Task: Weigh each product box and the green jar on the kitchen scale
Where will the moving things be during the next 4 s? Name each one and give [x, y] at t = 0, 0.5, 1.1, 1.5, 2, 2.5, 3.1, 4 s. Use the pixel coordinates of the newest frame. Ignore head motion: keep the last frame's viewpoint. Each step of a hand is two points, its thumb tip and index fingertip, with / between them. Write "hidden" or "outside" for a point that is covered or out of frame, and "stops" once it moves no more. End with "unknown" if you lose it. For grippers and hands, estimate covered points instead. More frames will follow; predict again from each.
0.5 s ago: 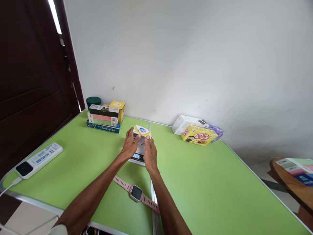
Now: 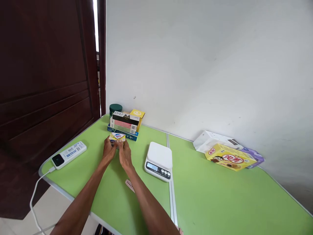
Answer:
stack of white and yellow soap boxes: [117, 139] [114, 134] stops
yellow puff snack box: [230, 157] [230, 157] [230, 157] [230, 157] [227, 158] [224, 186] [165, 144] [163, 146]
left hand: [118, 139]/[113, 135] [115, 133]/[107, 128] [212, 173]/[196, 155] [223, 163]/[211, 148] [222, 170]/[206, 151] [220, 206]/[194, 171] [155, 156]/[149, 140] [142, 146]/[138, 143]

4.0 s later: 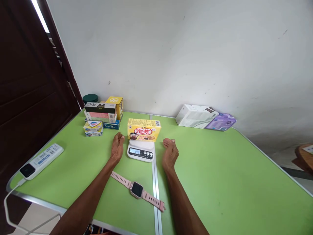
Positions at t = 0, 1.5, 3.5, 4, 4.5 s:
yellow puff snack box: [144, 130] [92, 133] [89, 132] stops
purple package: [222, 122] [222, 122] hidden [239, 159] [198, 165]
large white box with brown squares: [196, 116] [196, 116] [200, 121] [204, 134] [200, 135]
left hand: [123, 135]/[120, 132] [92, 139]/[77, 133] [189, 130]/[181, 118] [191, 141]/[181, 126] [191, 170]/[171, 149]
right hand: [174, 139]/[164, 140] [97, 143]/[101, 133] unknown

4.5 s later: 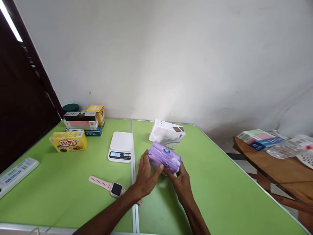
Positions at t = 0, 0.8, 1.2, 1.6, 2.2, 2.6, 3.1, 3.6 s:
purple package: [164, 157] [120, 135] [120, 135] [120, 135] [120, 135] [120, 135] [121, 135] [80, 142]
left hand: [157, 162]/[145, 147] [104, 138]/[105, 138] [104, 139]/[104, 140] [105, 139]/[103, 140] [105, 140]/[104, 140] [106, 139]/[105, 138] [118, 139]/[113, 133] [80, 148]/[75, 144]
right hand: [162, 164]/[166, 155] [143, 141]/[142, 140] [142, 143]/[140, 144] [141, 144]/[140, 144] [140, 144]/[139, 144] [140, 143]/[139, 143] [129, 142]/[132, 136] [86, 152]/[93, 141]

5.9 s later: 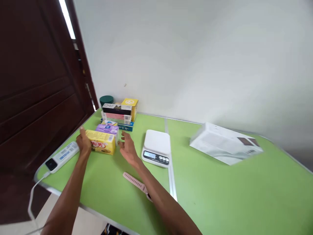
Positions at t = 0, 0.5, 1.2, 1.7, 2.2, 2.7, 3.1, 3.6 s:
large white box with brown squares: [225, 144] [225, 144] [227, 141] [169, 134] [162, 134] stops
left hand: [80, 125]/[87, 135] [148, 131]/[137, 116] [223, 138]/[200, 130] [163, 135]/[153, 126] [140, 132]/[144, 132] [132, 132]/[142, 136] [130, 132]/[140, 136] [127, 129]/[133, 134]
right hand: [117, 141]/[118, 133] [241, 161]/[241, 154] [245, 154]/[238, 149] [181, 149]/[181, 140] [193, 149]/[184, 146] [195, 150]/[185, 148] [194, 149]/[183, 148] [192, 149]/[183, 148]

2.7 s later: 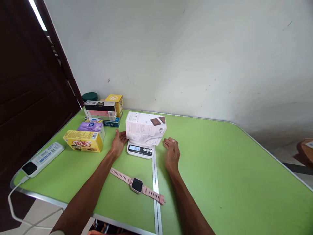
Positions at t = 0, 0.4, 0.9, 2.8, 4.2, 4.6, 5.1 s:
large white box with brown squares: [146, 128] [146, 128] [146, 128] [74, 153] stops
long black and white box: [100, 105] [100, 105] [100, 105] [100, 105] [107, 101] [146, 131] [144, 135]
left hand: [117, 128]/[127, 131] [116, 129]/[126, 131] [112, 126]/[119, 130] [57, 158]/[60, 149] [99, 97]/[96, 99] [137, 127]/[127, 123] [125, 130]/[123, 128]
right hand: [174, 140]/[167, 139] [172, 139]/[165, 139] [172, 139]/[165, 140] [86, 167]/[93, 145] [118, 107]/[121, 99] [158, 136]/[164, 127] [161, 139]/[161, 136]

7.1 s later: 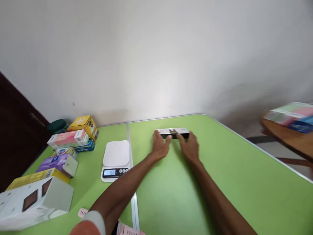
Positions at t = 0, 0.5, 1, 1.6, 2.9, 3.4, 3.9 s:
yellow cube-shaped box: [84, 125] [84, 125] [87, 127] [100, 120] [116, 139] stops
left hand: [170, 136]/[157, 130] [159, 129]/[144, 120] [92, 126]/[76, 120] [104, 117]/[89, 107] unknown
right hand: [179, 132]/[186, 131] [175, 133]/[194, 127] [153, 139]/[165, 132] [113, 138]/[129, 120] [114, 153]/[126, 133] [136, 152]/[138, 147] [138, 152]/[138, 148]

